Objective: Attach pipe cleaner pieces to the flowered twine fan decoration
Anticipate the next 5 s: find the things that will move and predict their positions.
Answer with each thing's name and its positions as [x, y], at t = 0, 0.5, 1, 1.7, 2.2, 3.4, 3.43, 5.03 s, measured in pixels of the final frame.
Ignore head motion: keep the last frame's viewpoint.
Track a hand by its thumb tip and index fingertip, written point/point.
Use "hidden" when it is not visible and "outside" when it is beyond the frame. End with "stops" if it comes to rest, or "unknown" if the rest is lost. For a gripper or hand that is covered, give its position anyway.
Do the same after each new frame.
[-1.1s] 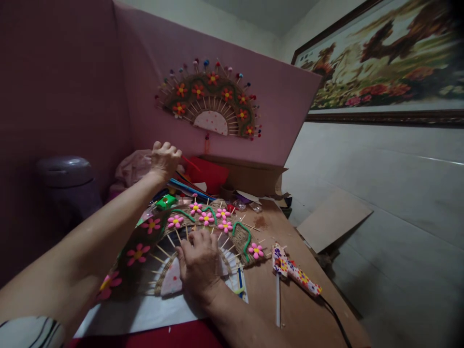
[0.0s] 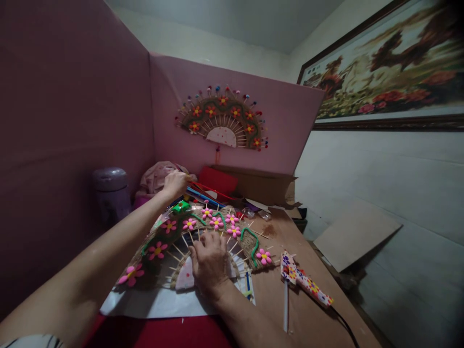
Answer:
left hand: [187, 181]/[191, 181] [194, 180]/[197, 182] [195, 180]/[196, 183] [194, 183]/[195, 183] [192, 184]/[193, 185] [194, 181]/[195, 183] [193, 181]/[196, 182] [228, 232]/[225, 232]
right hand: [191, 248]/[195, 249] [191, 247]/[195, 249] [192, 247]/[195, 249] [192, 248]/[195, 249] [191, 248]/[195, 249] [191, 248]/[195, 249] [191, 248]/[195, 249] [237, 213]/[232, 218]

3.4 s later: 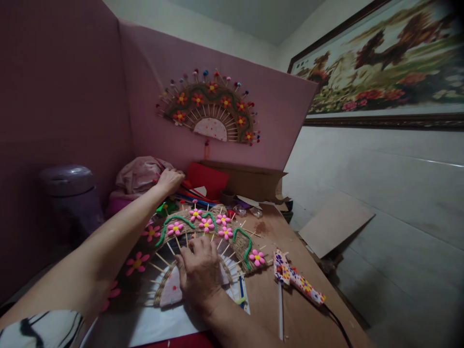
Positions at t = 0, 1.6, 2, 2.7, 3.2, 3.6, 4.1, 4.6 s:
blue pipe cleaner: hidden [233, 205] [249, 213] [238, 229] [251, 224] [246, 229] [241, 239] [245, 232]
left hand: [180, 180]/[182, 180] [220, 238]/[216, 238] [214, 239]/[203, 250] [208, 239]/[203, 241] [201, 238]/[201, 237] [203, 240]/[203, 247] [199, 232]/[199, 240] [204, 237]/[201, 247]
right hand: [177, 257]/[182, 257] [229, 216]/[223, 221] [253, 214]/[250, 213] [205, 236]/[203, 238] [208, 232]/[206, 234] [209, 232]/[207, 233] [204, 238]/[202, 239] [210, 233]/[204, 234]

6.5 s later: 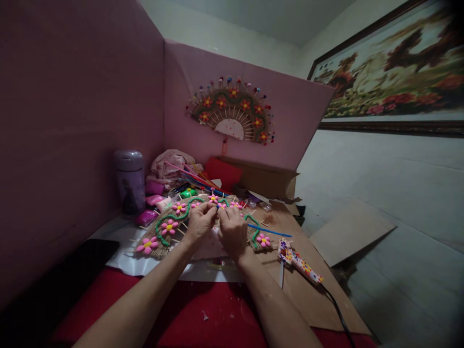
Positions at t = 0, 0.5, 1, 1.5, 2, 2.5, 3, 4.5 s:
blue pipe cleaner: [255, 227] [258, 215] [260, 214] [253, 224] [256, 212] [259, 224] [253, 227] [258, 221]

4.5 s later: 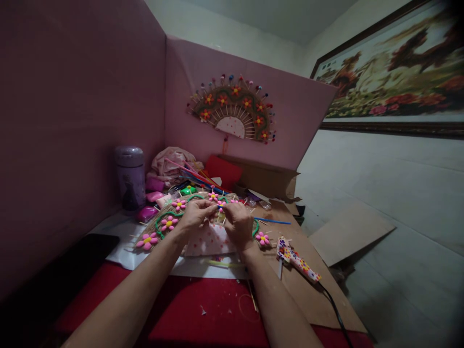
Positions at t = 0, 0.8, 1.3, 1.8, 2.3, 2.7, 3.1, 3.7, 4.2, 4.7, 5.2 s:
blue pipe cleaner: [257, 218] [257, 214] [253, 218] [251, 228] [254, 225] [256, 222] [254, 223] [260, 218] [255, 221] [224, 210] [221, 207]
left hand: [219, 205]/[216, 211] [221, 211]/[217, 213] [216, 212]/[214, 214] [220, 206]/[215, 208] [223, 208]/[219, 210] [222, 210]/[220, 215] [219, 210]/[222, 211] [221, 214]/[221, 220] [216, 207]/[214, 214] [222, 211]/[220, 216] [219, 209]/[220, 210]

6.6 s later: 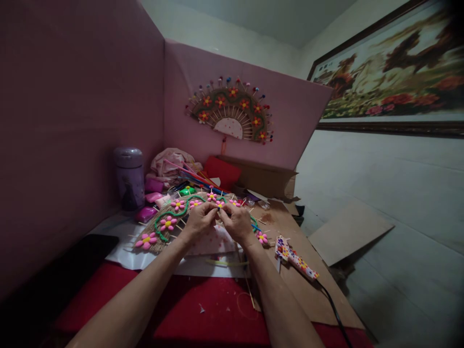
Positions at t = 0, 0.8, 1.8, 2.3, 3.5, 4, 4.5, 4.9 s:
blue pipe cleaner: [219, 208] [250, 227] [250, 228] [218, 210] [220, 213] [216, 206] [217, 206] [220, 209]

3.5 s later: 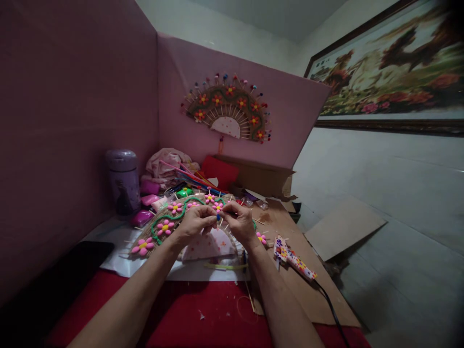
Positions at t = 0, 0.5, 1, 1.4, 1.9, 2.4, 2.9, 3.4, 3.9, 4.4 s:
blue pipe cleaner: [219, 217] [214, 209] [216, 209] [218, 212] [218, 213] [217, 211] [213, 211] [213, 208] [212, 213] [215, 215]
left hand: [221, 218]/[217, 221] [215, 209]/[214, 211] [218, 210]/[217, 212] [221, 211]/[219, 213] [220, 213]/[219, 215] [218, 211]/[215, 210] [217, 210]/[213, 212] [216, 207]/[212, 211] [211, 213]/[211, 216] [215, 218]/[215, 219]

